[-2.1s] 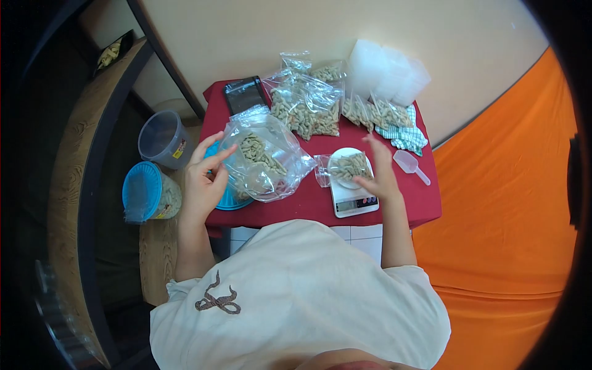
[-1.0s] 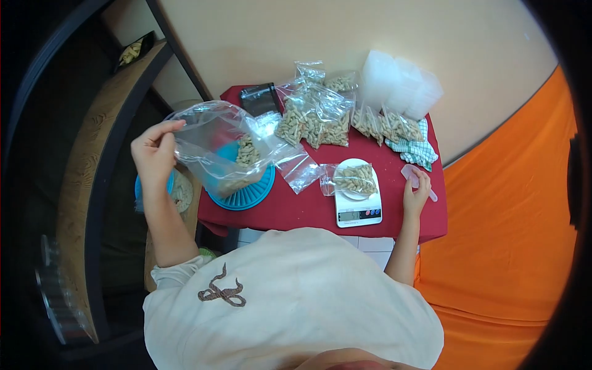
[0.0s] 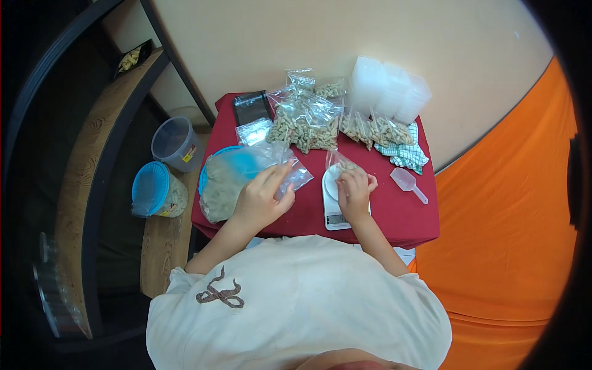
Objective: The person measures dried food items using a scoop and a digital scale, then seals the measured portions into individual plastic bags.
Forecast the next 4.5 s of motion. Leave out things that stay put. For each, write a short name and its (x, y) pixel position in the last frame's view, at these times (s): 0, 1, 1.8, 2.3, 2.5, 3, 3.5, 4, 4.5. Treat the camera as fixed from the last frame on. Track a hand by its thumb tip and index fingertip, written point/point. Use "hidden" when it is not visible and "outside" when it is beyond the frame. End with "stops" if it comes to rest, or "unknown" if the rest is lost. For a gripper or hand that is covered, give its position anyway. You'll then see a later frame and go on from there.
small clear zip bag: (346, 169) (341, 200) (344, 208) (330, 211) (323, 210) (307, 210) (311, 221) (323, 217) (335, 175)
left hand: (286, 186)/(292, 164) (348, 186)/(347, 183) (352, 190)/(353, 189) (339, 192)/(339, 189) (329, 191)/(329, 186) (305, 190)/(306, 184) (314, 205)/(317, 206) (305, 207)/(310, 211) (266, 190)/(263, 156)
right hand: (338, 183)/(339, 179) (381, 193)/(381, 187) (384, 206)/(388, 200) (364, 201)/(368, 196) (351, 202)/(355, 195) (325, 196)/(327, 189) (324, 208)/(326, 202) (352, 215)/(353, 211) (364, 168)/(363, 165)

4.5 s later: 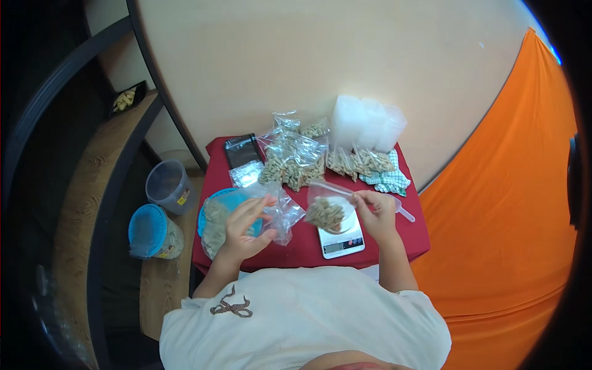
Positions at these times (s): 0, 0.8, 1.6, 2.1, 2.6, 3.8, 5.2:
small clear zip bag: (328, 208) (304, 130) stops
small clear zip bag: (290, 211) (290, 211) (286, 211) (305, 166) (280, 215) (422, 220) (359, 225)
left hand: (274, 225)/(270, 197) (222, 240)/(215, 223) (235, 237)/(236, 220) (256, 262)/(277, 231) (299, 249)/(267, 166) (417, 231)/(429, 191) (356, 240)/(362, 206)
right hand: (355, 198)/(353, 195) (323, 121)/(327, 116) (294, 213)/(300, 208) (338, 187)/(350, 171) (309, 215)/(313, 199) (422, 226)/(422, 215) (362, 237)/(361, 210)

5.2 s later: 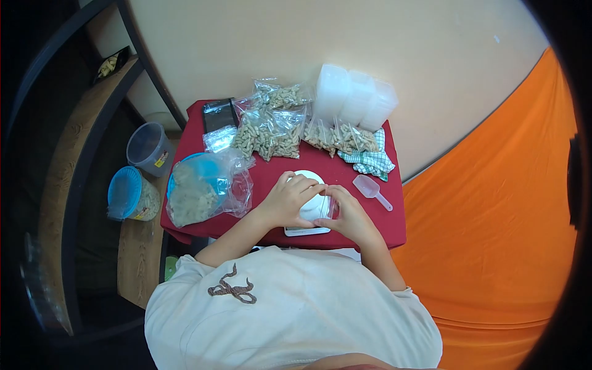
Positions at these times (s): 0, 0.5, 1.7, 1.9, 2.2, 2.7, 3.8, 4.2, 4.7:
large clear bag of dried sticks: (205, 190) (205, 190) (205, 190) (206, 190) (210, 191) (209, 192) (212, 200) (210, 200) (207, 202)
small clear zip bag: (320, 207) (349, 162) (324, 165) stops
translucent plastic scoop: (371, 190) (371, 190) (361, 182) (283, 181) (229, 181) (225, 186) hidden hidden hidden
left hand: (314, 224)/(324, 186) (305, 216)/(307, 187) (160, 189)/(157, 182) (166, 192)/(167, 185) (172, 189)/(171, 185) (177, 184)/(177, 181) (182, 163)/(184, 165) (176, 160)/(181, 159) (176, 181)/(179, 176)
right hand: (319, 220)/(322, 191) (350, 176)/(352, 158) (368, 197)/(372, 191) (293, 192)/(294, 180) (232, 189)/(222, 180) (229, 189)/(229, 189) (211, 197)/(198, 172) (213, 196)/(201, 172) (214, 199)/(204, 182)

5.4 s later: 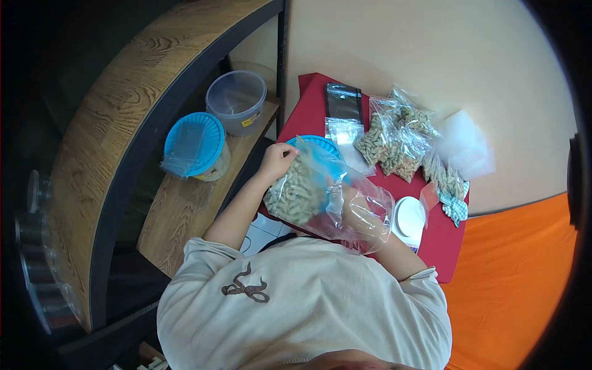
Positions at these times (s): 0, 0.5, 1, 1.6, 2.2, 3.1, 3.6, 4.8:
large clear bag of dried sticks: (314, 192) (317, 193) (321, 183) (313, 171) (330, 182) (332, 177) stops
small clear zip bag: (429, 197) (429, 197) (429, 197) (429, 197) (429, 197) (429, 197) (427, 196) (435, 218)
translucent plastic scoop: hidden hidden (315, 192) (337, 182) (359, 191) (456, 241) (459, 252) (459, 233)
left hand: (297, 153)/(295, 153) (305, 143)/(307, 145) (310, 133)/(313, 137) (296, 132)/(297, 132) (393, 259)/(410, 250) (433, 214)/(443, 212) (423, 211)/(423, 232) (443, 244)/(455, 215)
right hand: (330, 205)/(328, 189) (321, 218)/(323, 212) (321, 196)/(316, 197) (351, 196)/(348, 188) (371, 212)/(365, 204) (459, 258)/(458, 248) (461, 267)/(461, 259) (466, 249)/(463, 237)

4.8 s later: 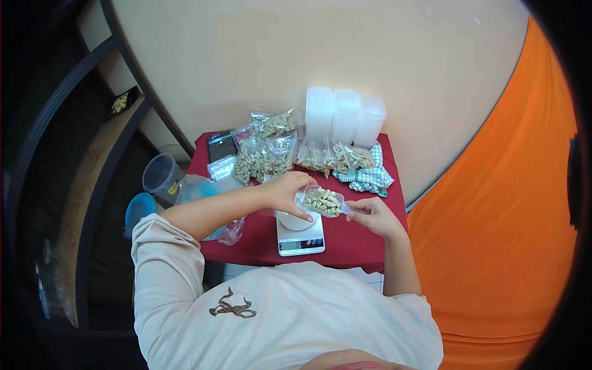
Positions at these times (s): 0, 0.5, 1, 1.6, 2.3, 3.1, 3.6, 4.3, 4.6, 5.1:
large clear bag of dried sticks: (205, 199) (205, 199) (205, 199) (205, 199) (205, 199) (205, 199) (205, 199) (202, 214) stops
small clear zip bag: (302, 201) (299, 196) (284, 187) (297, 182) (299, 192) (310, 206) stops
translucent plastic scoop: (327, 203) (314, 195) (301, 163) (301, 162) (318, 156) (318, 218) (215, 209) hidden hidden hidden
left hand: (306, 221)/(315, 187) (304, 214)/(306, 182) (309, 187)/(299, 153) (317, 175)/(306, 144) (313, 193)/(308, 163) (272, 217)/(270, 186) (163, 205)/(160, 198) (178, 211)/(176, 200) (176, 209)/(179, 201) (172, 207)/(171, 197)
right hand: (349, 215)/(343, 204) (339, 203)/(331, 198) (316, 155)/(317, 157) (298, 148)/(304, 150) (351, 146)/(346, 141) (345, 223)/(335, 214) (231, 220)/(228, 208) (210, 215)/(199, 204) (197, 217)/(189, 208) (203, 212)/(205, 211)

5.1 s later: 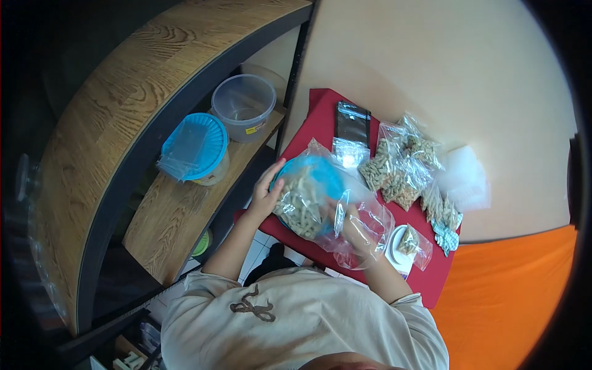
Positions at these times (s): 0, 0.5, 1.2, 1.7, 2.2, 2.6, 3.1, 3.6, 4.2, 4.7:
small clear zip bag: (414, 245) (414, 245) (414, 245) (414, 245) (414, 245) (414, 245) (414, 245) (419, 248) (442, 263) (449, 269)
translucent plastic scoop: hidden hidden hidden hidden (339, 207) (357, 219) (411, 262) (446, 270) (459, 266) (465, 273)
left hand: (285, 181)/(287, 165) (286, 194)/(276, 173) (291, 185)/(291, 169) (286, 179)/(283, 164) (340, 254)/(346, 228) (364, 257)/(378, 244) (409, 261)/(421, 245) (420, 266)/(438, 240) (444, 276)/(462, 250) (449, 280)/(465, 257)
right hand: (327, 207)/(324, 204) (343, 225)/(341, 221) (318, 205)/(314, 199) (329, 208)/(325, 206) (348, 226)/(345, 221) (365, 243)/(362, 231) (422, 277)/(418, 268) (453, 282)/(451, 275) (468, 274)/(466, 266) (474, 274)/(472, 269)

